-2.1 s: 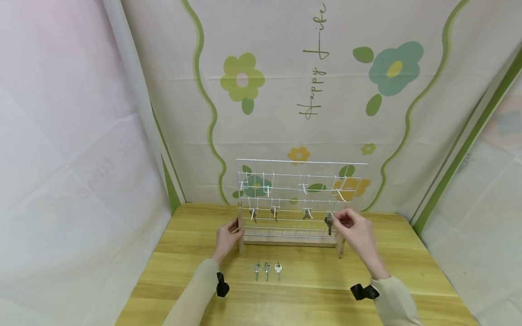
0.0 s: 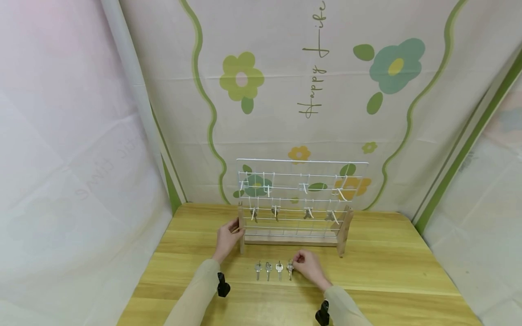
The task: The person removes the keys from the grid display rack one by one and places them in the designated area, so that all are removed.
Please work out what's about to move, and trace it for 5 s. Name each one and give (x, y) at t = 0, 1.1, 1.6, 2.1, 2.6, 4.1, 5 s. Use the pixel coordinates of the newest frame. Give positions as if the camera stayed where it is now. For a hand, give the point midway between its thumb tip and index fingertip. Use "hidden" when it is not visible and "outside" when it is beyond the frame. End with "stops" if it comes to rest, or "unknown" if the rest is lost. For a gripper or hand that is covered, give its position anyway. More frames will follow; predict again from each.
silver key with ring: (254, 215) (254, 215) (254, 215) (254, 215) (254, 215) (255, 215) (252, 226)
right hand: (294, 267) (293, 268) (292, 260) (274, 241) (258, 223) (253, 214) (255, 223)

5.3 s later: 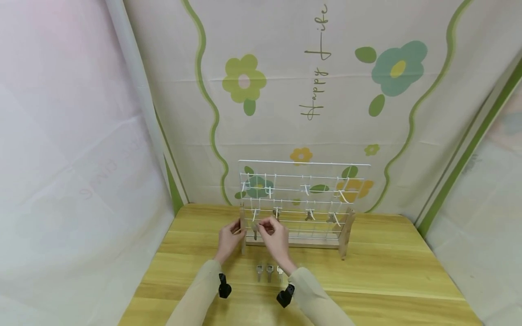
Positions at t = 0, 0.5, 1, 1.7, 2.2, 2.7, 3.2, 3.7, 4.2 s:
silver key with ring: (255, 230) (273, 248) (296, 266) (301, 272) stops
right hand: (258, 227) (275, 244) (299, 262) (305, 269) (306, 270) (307, 272) (307, 266) (299, 246) (287, 228)

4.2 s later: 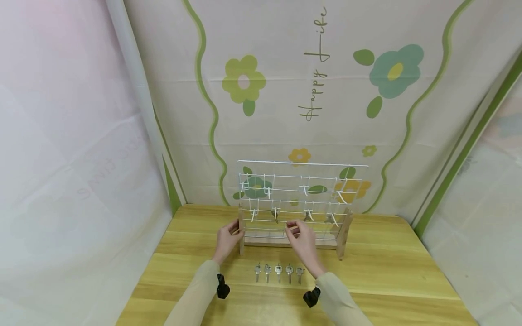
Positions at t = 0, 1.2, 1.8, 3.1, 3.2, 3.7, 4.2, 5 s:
silver key with ring: (275, 216) (274, 217) (272, 219) (290, 249) (293, 252) (307, 266) (311, 272) (311, 272)
right hand: (286, 228) (276, 215) (278, 220) (296, 247) (299, 250) (311, 262) (316, 269) (316, 271)

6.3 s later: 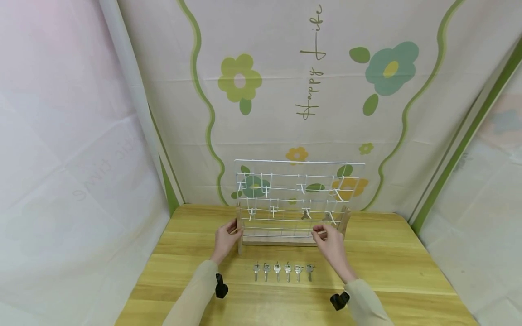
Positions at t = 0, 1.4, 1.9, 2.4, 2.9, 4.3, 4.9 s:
silver key with ring: (305, 216) (305, 216) (308, 222) (310, 227) (313, 241) (323, 271) (321, 273)
right hand: (314, 233) (307, 216) (311, 220) (312, 223) (317, 238) (325, 267) (322, 268)

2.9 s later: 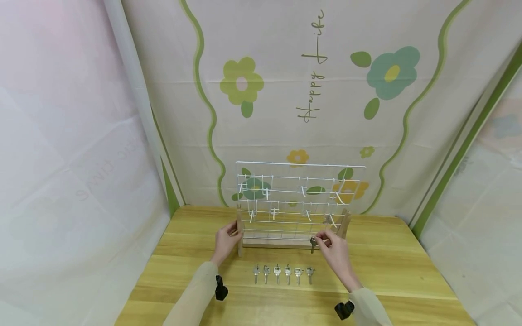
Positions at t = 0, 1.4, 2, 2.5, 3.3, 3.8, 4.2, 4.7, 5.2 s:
silver key with ring: (313, 244) (323, 274) stops
right hand: (317, 240) (325, 270) (323, 271) (324, 268) (337, 231) (334, 221) stops

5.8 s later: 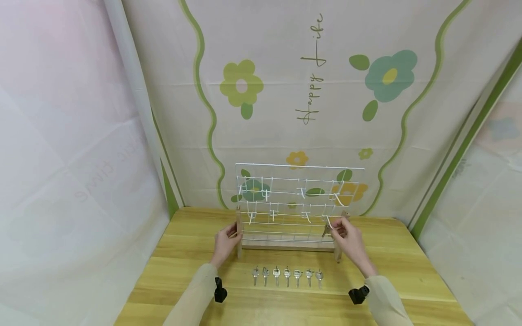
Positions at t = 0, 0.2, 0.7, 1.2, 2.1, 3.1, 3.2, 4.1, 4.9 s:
silver key with ring: (326, 230) (327, 233) (328, 236) (330, 243) (331, 268) (331, 276) stops
right hand: (333, 231) (334, 233) (335, 236) (337, 244) (337, 266) (334, 270) stops

